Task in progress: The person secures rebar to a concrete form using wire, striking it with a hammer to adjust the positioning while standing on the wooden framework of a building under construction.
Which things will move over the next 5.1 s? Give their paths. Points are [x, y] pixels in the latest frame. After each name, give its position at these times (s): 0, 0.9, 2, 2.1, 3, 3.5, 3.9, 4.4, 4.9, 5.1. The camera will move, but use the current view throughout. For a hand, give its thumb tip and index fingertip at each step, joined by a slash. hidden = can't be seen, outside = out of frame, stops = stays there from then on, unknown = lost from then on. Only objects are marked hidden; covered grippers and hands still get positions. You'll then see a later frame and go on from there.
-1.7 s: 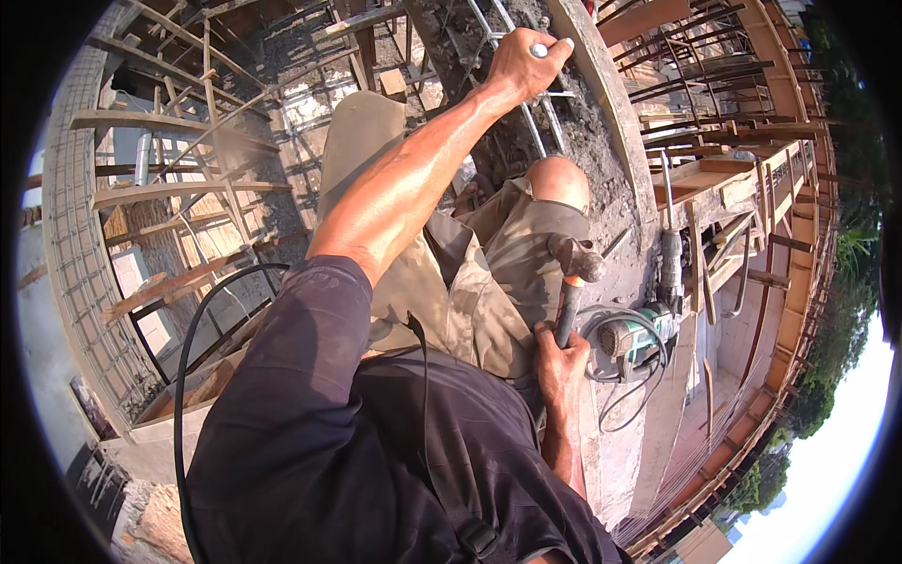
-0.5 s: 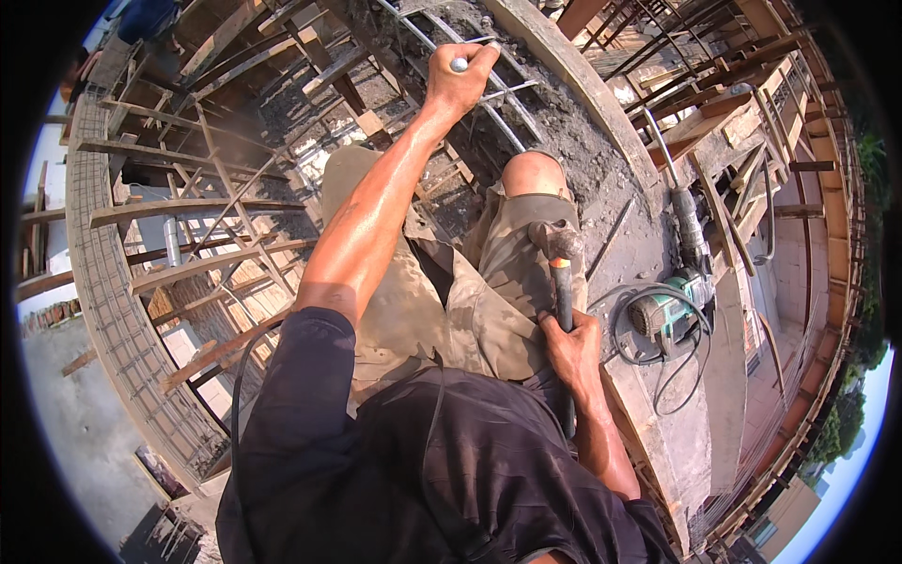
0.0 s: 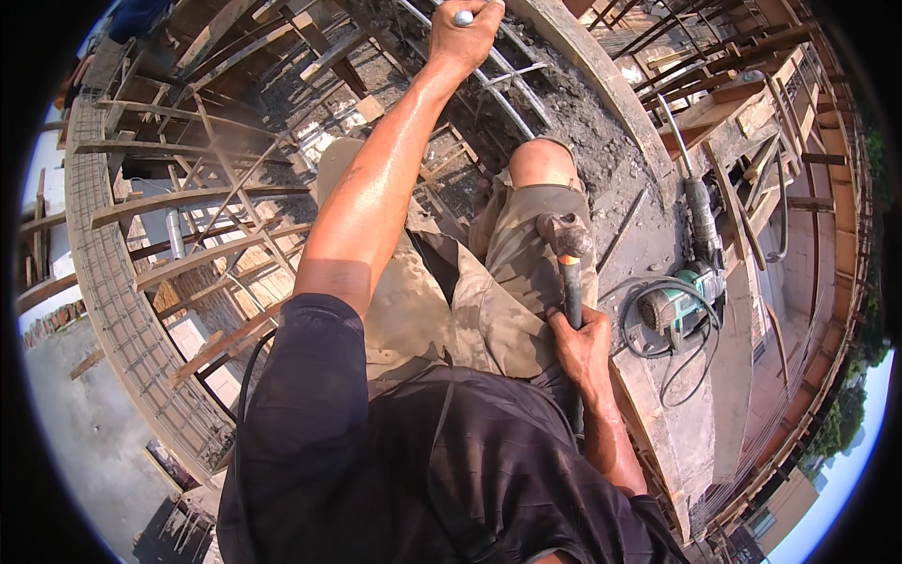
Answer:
ball-peen hammer with black and orange handle: [571, 282] [570, 279] [574, 275] [576, 276] [702, 247] [584, 132] [562, 130] [808, 56] hidden [536, 128]
steel chisel: [464, 21] [504, 89] [358, 75] [358, 70] [467, 64] [477, 59] [466, 60] [475, 47] [471, 54] [474, 57]
left hand: [482, 18]/[475, 31] [532, 69]/[510, 96] [321, 33]/[334, 64] [320, 23]/[339, 59] [490, 8]/[509, 51] [499, 4]/[517, 37] [501, 17]/[512, 36] [502, 6]/[514, 32] [498, 8]/[499, 53] [505, 18]/[509, 44]
right hand: [553, 310]/[561, 331] [552, 308]/[561, 332] [554, 305]/[560, 327] [556, 305]/[562, 326] [644, 267]/[651, 298] [537, 182]/[569, 216] [539, 170]/[566, 210] outside/[648, 59] unknown

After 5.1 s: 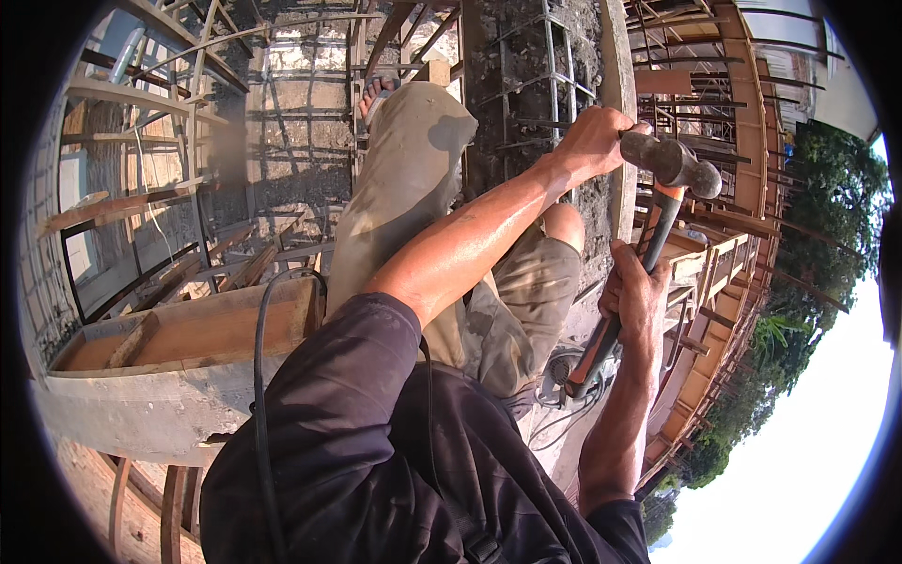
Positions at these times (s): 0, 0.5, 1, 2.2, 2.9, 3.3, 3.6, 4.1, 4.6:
ball-peen hammer with black and orange handle: [654, 240] [806, 356] [775, 359] [801, 359] [774, 345] [658, 271] [789, 364] [626, 301] [580, 357]
steel chisel: [598, 131] [598, 134] [592, 133] [588, 136] [588, 137] [588, 143] [588, 142] [576, 156] [554, 116]
left hand: [648, 137]/[625, 146] [646, 134]/[612, 146] [641, 133]/[621, 135] [629, 146]/[613, 137] [626, 154]/[611, 142] [625, 160]/[603, 152] [622, 161]/[600, 150] [616, 168]/[597, 170] [613, 22]/[603, 39]
right hand: [618, 240]/[630, 273] [811, 277]/[778, 310] [863, 313]/[832, 354] [828, 312]/[804, 342] [854, 322]/[821, 352] [627, 289]/[627, 314] [798, 292]/[770, 324] [600, 315]/[598, 337] [556, 366]/[554, 386]

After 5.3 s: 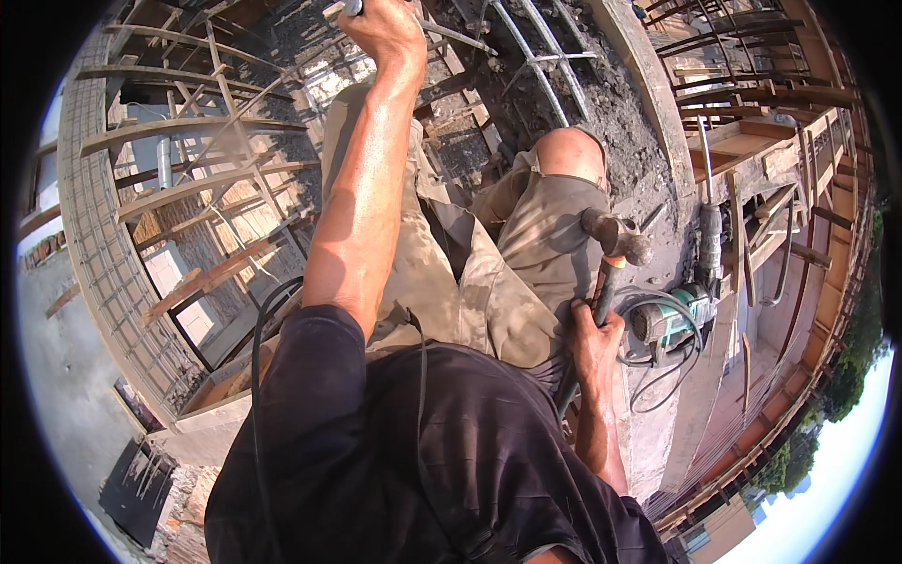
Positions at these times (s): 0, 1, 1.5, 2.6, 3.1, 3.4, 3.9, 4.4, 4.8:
ball-peen hammer with black and orange handle: [605, 293] [613, 289] [615, 286] [662, 220] [656, 95] [641, 69] [624, 66] [592, 115] hidden
steel chisel: [388, 17] [390, 33] [401, 42] [516, 40] [534, 20] [541, 20] [541, 17] [521, 15] [546, 18]
left hand: outside/[379, 2] outside/[381, 26] [392, 4]/[411, 39] outside/[552, 31] outside/[559, 17] outside/[563, 14] outside/[556, 16] outside/[552, 13] outside/[569, 13]
right hand: [578, 302]/[576, 326] [584, 298]/[583, 318] [588, 296]/[587, 314] [616, 242]/[618, 257] [587, 74]/[605, 151] [580, 62]/[605, 155] [575, 88]/[610, 143] [562, 126]/[586, 163] unknown

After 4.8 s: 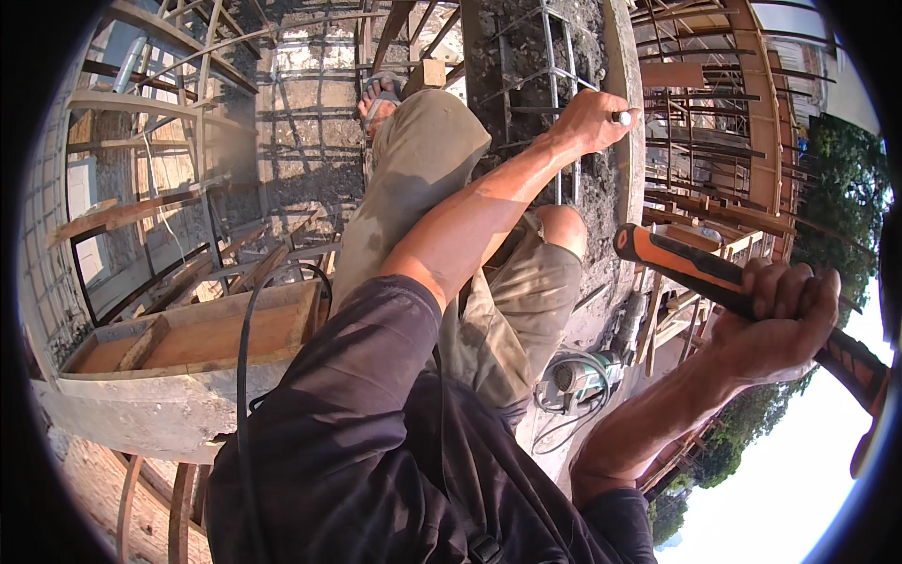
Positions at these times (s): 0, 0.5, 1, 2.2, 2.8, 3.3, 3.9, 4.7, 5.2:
ball-peen hammer with black and orange handle: [803, 321] [795, 331] [785, 332] [781, 327] [808, 277] [655, 236] [614, 336] [545, 329] [547, 325]
steel chisel: [599, 117] [596, 113] [593, 111] [590, 111] [587, 110] [590, 116] [554, 136] [544, 134] [497, 84]
left hand: [636, 118]/[617, 122] [634, 113]/[614, 120] [630, 118]/[612, 118] [624, 117]/[604, 119] [620, 123]/[605, 120] [619, 128]/[607, 131] [585, 130]/[567, 141] [580, 106]/[553, 134] [479, 25]/[487, 70]
right hand: [810, 254]/[781, 295] [875, 304]/[845, 348] [824, 273]/[801, 315] [820, 267]/[796, 307] [786, 245]/[770, 275] [624, 244]/[634, 270] [585, 343]/[590, 364] [526, 342]/[521, 352] [524, 336]/[519, 343]

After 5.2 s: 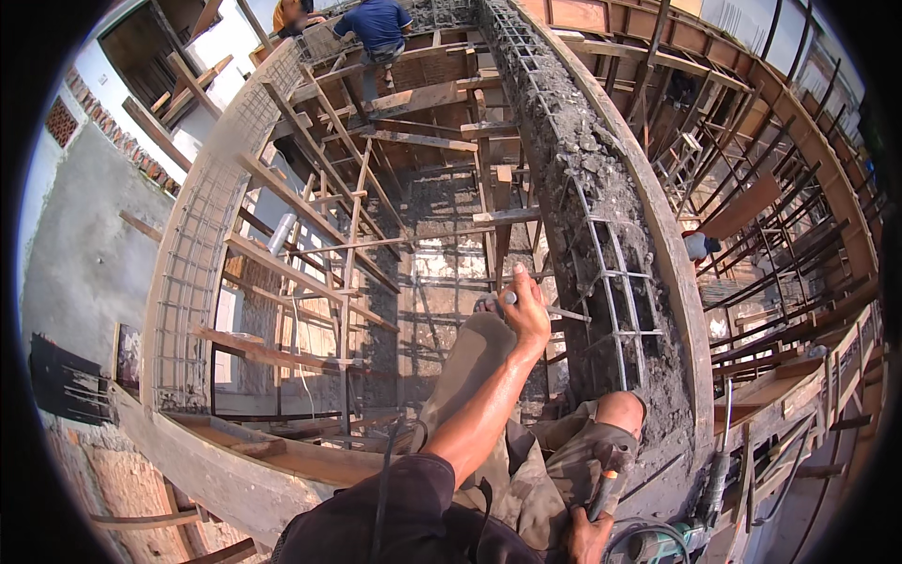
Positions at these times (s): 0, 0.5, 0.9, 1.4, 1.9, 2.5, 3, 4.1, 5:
ball-peen hammer with black and orange handle: [603, 493] [598, 498] [594, 501] [597, 496] [595, 498] [594, 496] [591, 495] [731, 465] [640, 389]
steel chisel: [536, 306] [518, 307] [554, 300] [532, 242] [547, 290] [545, 263] [595, 256] [641, 296] [640, 294]
left hand: [513, 265]/[529, 296] [498, 261]/[511, 296] [550, 260]/[556, 293] [546, 231]/[548, 255] [543, 246]/[550, 275] [560, 247]/[561, 279] [616, 232]/[612, 262] [664, 318]/[646, 316] [668, 302]/[659, 300]
right hand: [578, 503]/[578, 511] [574, 512]/[570, 529] [572, 511]/[569, 530] [574, 508]/[571, 527] [574, 507]/[571, 527] [573, 508]/[571, 527] [572, 506]/[570, 523] [685, 450]/[672, 477] [623, 384]/[633, 408]

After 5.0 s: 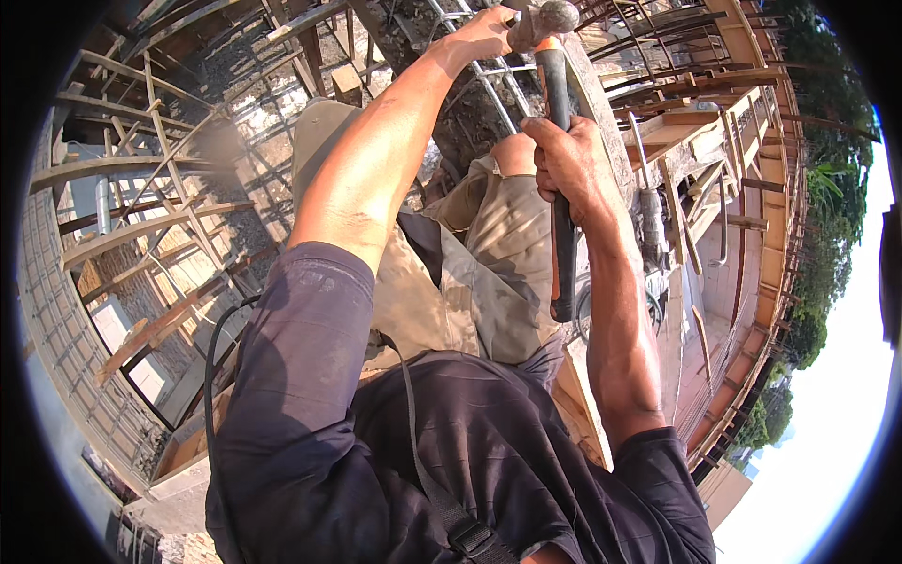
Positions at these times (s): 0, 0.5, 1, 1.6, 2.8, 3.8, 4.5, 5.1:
ball-peen hammer with black and orange handle: [558, 113] [597, 144] [703, 109] [600, 189] [561, 228] [613, 210] [656, 138] [570, 81]
steel chisel: [500, 28] hidden hidden [486, 32] [373, 55] [355, 29] [478, 36] [504, 37]
left hand: [542, 31]/[527, 31] [530, 35]/[520, 22] [521, 29]/[509, 22] [520, 29]/[491, 48] [352, 15]/[376, 42] outside/[386, 23] [504, 6]/[499, 31] [532, 28]/[526, 26]
right hand: [531, 112]/[557, 138] [606, 28]/[622, 73] [762, 30]/[761, 80] [570, 196]/[586, 216] [537, 242]/[548, 265] [590, 216]/[593, 225] [649, 141]/[626, 150] [558, 67]/[567, 98]

